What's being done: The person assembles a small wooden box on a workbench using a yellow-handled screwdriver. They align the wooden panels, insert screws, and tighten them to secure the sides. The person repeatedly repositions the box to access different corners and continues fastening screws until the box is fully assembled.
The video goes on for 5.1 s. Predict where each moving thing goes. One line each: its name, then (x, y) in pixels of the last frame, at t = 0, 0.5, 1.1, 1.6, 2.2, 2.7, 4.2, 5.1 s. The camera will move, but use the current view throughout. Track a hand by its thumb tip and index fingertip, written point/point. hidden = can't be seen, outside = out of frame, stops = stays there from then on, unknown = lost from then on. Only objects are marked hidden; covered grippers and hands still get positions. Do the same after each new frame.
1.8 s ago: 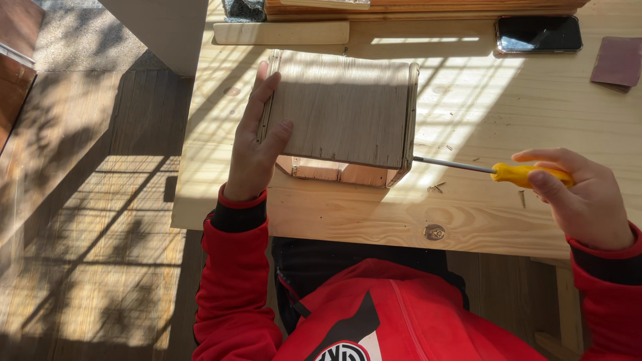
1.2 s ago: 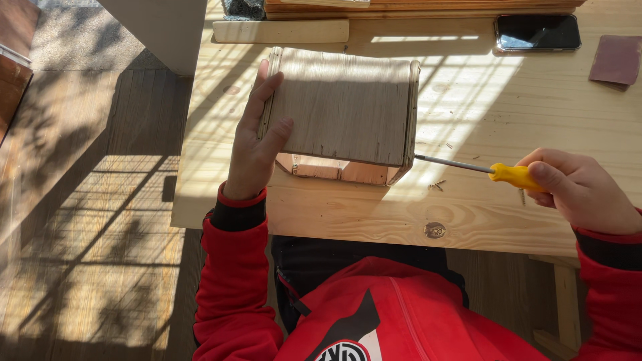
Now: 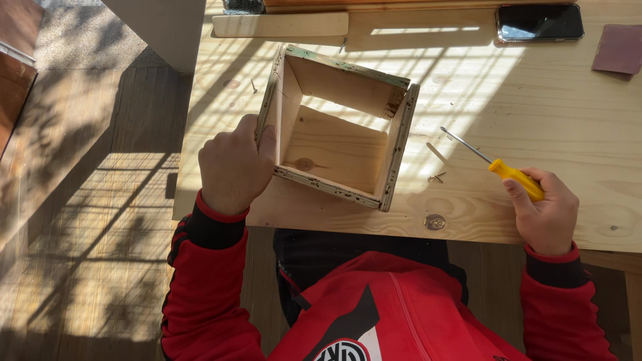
yellow-handled screwdriver: (497, 167) (526, 149) (536, 157) (535, 158) (522, 218) (505, 218) (492, 219) (493, 218)
small metal screw: (436, 176) (436, 176) hidden hidden (445, 180) (440, 179) (413, 187) (407, 190)
left hand: (267, 128)/(251, 142) (306, 136)/(299, 126) (441, 181)/(450, 175) (437, 173)/(467, 157) (430, 164)/(437, 162) (432, 163)/(436, 162) (423, 200)/(433, 193) (412, 198)/(430, 191)
right hand: (510, 180)/(522, 172) (541, 174)/(543, 163) (550, 183)/(549, 171) (550, 185)/(547, 174) (552, 234)/(551, 219) (529, 232)/(532, 220) (523, 233)/(521, 214) (516, 234)/(528, 215)

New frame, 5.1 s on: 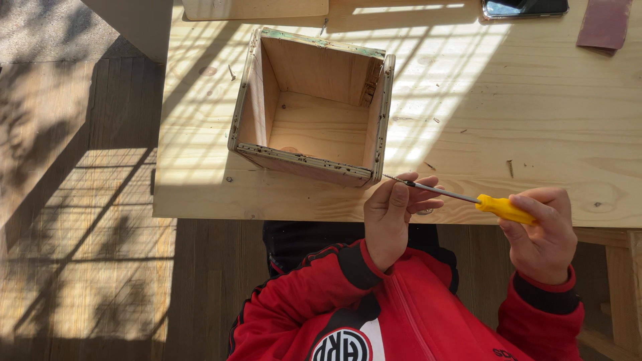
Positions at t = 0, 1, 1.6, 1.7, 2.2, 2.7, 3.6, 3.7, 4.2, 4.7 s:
yellow-handled screwdriver: (481, 203) (478, 191) (476, 194) (476, 192) (479, 195) (494, 196) (478, 193) (478, 197) (475, 188) (478, 189)
left hand: (400, 186)/(418, 178) (333, 224)/(338, 212) (304, 168)/(256, 136) (302, 168)/(259, 139) (306, 170)/(261, 143) stops
right hand: (504, 218)/(516, 198) (507, 206)/(516, 184) (518, 212)/(544, 191) (524, 206)/(531, 190) (539, 208)/(529, 193) (554, 209)/(559, 195) (519, 211)/(529, 191) (527, 211)/(517, 200) (531, 195)/(516, 186) (530, 204)/(535, 178)

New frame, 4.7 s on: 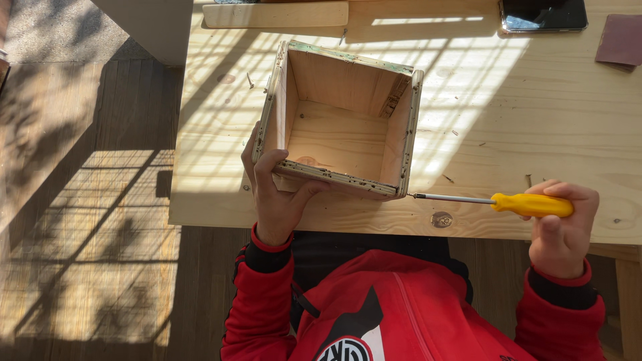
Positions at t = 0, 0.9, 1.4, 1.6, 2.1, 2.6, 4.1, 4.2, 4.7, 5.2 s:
right hand: (552, 220)/(555, 193) (543, 222)/(575, 205) (544, 226)/(570, 210) (561, 230)/(550, 217) (581, 235)/(549, 207) (570, 224)/(553, 199) (548, 223)/(571, 209) (549, 229)/(565, 210) (546, 231)/(555, 208) (553, 245)/(560, 218)

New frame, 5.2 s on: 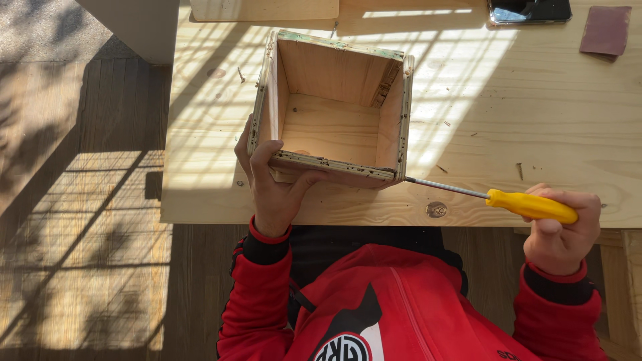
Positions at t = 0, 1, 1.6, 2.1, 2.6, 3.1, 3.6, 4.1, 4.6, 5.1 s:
yellow-handled screwdriver: (493, 198) (484, 192) (491, 196) outside (577, 205) (506, 218) (485, 224) (477, 222) (477, 212) (469, 205)
small metal screw: (520, 170) (520, 170) (520, 170) (520, 170) (493, 181) (464, 192) (427, 193) (408, 184) (397, 183) (393, 185)
left hand: (325, 173)/(279, 147) (323, 172)/(279, 146) (320, 168)/(278, 144) (469, 208)/(471, 204) (496, 189)/(502, 192) (463, 196)/(478, 187) (420, 187)/(425, 187) (416, 186)/(420, 189) (413, 187)/(420, 188) (395, 209)/(406, 212)
right hand: (548, 227)/(552, 201) (522, 199)/(523, 190) (533, 193)/(521, 190) outside/(632, 241) (604, 226)/(582, 235) (544, 230)/(523, 221) (522, 233)/(509, 226) (507, 235)/(504, 223) (509, 221)/(505, 208) (505, 213)/(499, 199)

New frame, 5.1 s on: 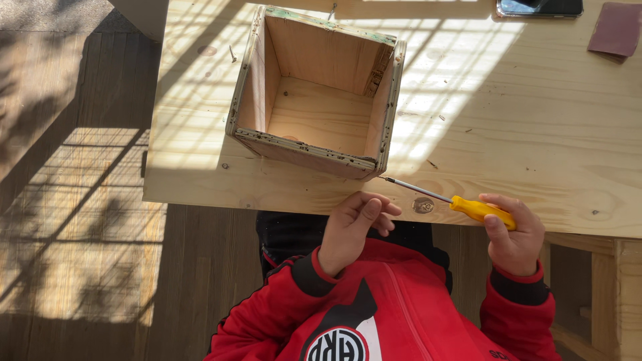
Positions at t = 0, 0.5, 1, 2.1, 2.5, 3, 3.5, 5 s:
left hand: (377, 202)/(389, 206) (304, 159)/(259, 125) stops
right hand: (491, 214)/(487, 200) (505, 210)/(492, 203) (505, 216)/(492, 213) (486, 217)/(507, 204) (484, 213)/(507, 198) (493, 210)/(507, 197) (488, 211)/(497, 191) (451, 217)/(450, 191)

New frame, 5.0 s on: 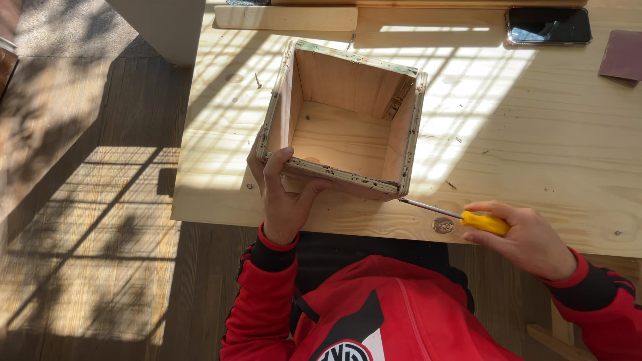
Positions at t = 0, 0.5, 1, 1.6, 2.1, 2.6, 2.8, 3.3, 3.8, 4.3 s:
yellow-handled screwdriver: (465, 218) (463, 215) (463, 219) (467, 217) (464, 216) (464, 221) (475, 204) (467, 207) (466, 216) (464, 226)
right hand: (468, 237)/(466, 211) (462, 233)/(460, 212) (462, 232)/(461, 228) (466, 231)/(473, 216) (460, 230)/(465, 226) (464, 230)/(458, 239) (468, 211)/(486, 192) (466, 220)/(473, 202) (464, 232)/(461, 220) (466, 241)/(452, 242)

